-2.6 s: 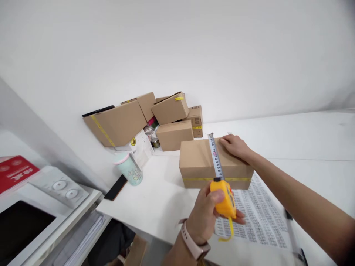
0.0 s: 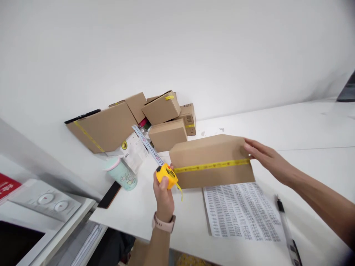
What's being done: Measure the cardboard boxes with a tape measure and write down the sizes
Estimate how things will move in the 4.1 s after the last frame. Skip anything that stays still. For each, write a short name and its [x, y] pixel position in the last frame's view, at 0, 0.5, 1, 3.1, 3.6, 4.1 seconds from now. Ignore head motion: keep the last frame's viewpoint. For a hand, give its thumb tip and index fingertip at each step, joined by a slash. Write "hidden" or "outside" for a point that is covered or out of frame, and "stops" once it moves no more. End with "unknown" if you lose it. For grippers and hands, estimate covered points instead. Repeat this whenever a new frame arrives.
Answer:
cardboard box with yellow tape: [212, 162] [223, 164] [222, 167] [221, 156] stops
yellow tape measure: [166, 177] [209, 199] [261, 240] hidden hidden [198, 158]
left hand: [166, 173]/[165, 166] [212, 198]/[205, 176] [274, 236]/[261, 220] unknown
right hand: [243, 144]/[236, 139] [238, 138]/[232, 135] [236, 142]/[217, 129] [266, 176]/[242, 163] unknown

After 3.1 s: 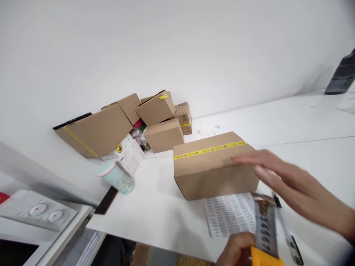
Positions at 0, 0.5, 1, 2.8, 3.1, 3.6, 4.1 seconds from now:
yellow tape measure: hidden hidden [193, 159] [198, 141] stops
black and clear pen: [287, 229] [287, 229] [287, 229] [329, 227] [322, 218] [316, 217] [306, 213]
printed paper sheet: [235, 213] [235, 213] [235, 213] [236, 201] stops

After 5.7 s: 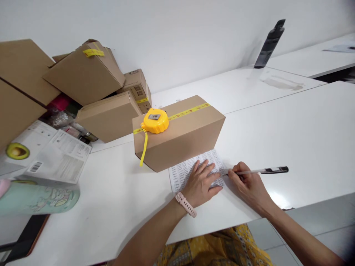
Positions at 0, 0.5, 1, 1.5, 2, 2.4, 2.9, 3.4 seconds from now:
black and clear pen: [256, 172] [255, 170] [256, 170] [259, 170] [258, 170] [259, 170] [264, 170] [239, 175]
right hand: [228, 170]/[235, 178] [230, 170]/[236, 176] [230, 170]/[237, 176] [230, 169]/[236, 175] [231, 170]/[237, 176] [231, 169]/[237, 176] [233, 167]/[237, 173] [249, 165]/[231, 152]

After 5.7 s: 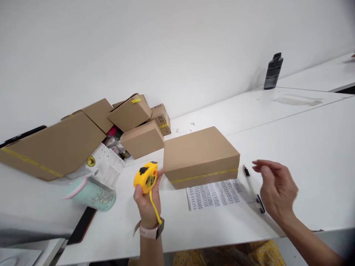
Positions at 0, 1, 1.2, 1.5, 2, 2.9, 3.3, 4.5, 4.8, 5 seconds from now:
cardboard box with yellow tape: [201, 157] [201, 157] [210, 160] [200, 161] [195, 162] [196, 162] [196, 161] [194, 163] stops
yellow tape measure: [146, 177] [172, 176] [165, 169] [152, 162] [147, 162] [147, 164] [147, 163] [215, 216] [208, 194] [215, 190]
left hand: [141, 181]/[150, 169] [170, 178]/[173, 170] [160, 165]/[168, 163] [145, 156]/[153, 156] [140, 156]/[149, 156] [139, 159]/[148, 160] [140, 159]/[149, 158] [208, 217]/[215, 204] [201, 187]/[208, 184] [207, 183]/[214, 181]

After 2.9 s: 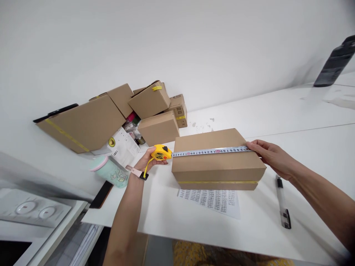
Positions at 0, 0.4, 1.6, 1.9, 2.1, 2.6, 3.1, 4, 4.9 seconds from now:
cardboard box with yellow tape: [216, 160] [217, 160] [217, 161] [217, 161] [217, 161] [217, 161] [217, 161] [217, 160] [212, 141]
yellow tape measure: [161, 153] [163, 153] [234, 222] [228, 197] [237, 195] [240, 193] [237, 194] [166, 187] [226, 185]
left hand: [156, 147]/[164, 150] [158, 147]/[166, 149] [234, 224]/[239, 211] [229, 191]/[233, 188] [238, 188]/[240, 186] [239, 185]/[244, 184] [239, 188]/[244, 188] [164, 183]/[171, 178] [238, 182]/[226, 173]
right hand: [245, 143]/[252, 152] [245, 143]/[253, 153] [208, 126]/[215, 129] [205, 127]/[212, 131] [207, 128]/[215, 132] [208, 128]/[216, 132] [209, 129]/[216, 132] [255, 156]/[243, 147] [229, 114]/[231, 121]

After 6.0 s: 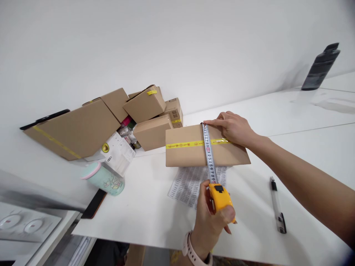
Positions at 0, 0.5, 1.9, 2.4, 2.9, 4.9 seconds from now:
cardboard box with yellow tape: [206, 146] [206, 144] [209, 161] [214, 167] [214, 167] [208, 154]
yellow tape measure: [221, 200] [199, 210] [159, 237] [179, 235] [198, 234] [190, 145]
left hand: [233, 206]/[219, 186] [206, 215]/[196, 182] [160, 238]/[170, 212] unknown
right hand: [219, 124]/[204, 123] [219, 122]/[208, 118] [216, 194]/[209, 177] unknown

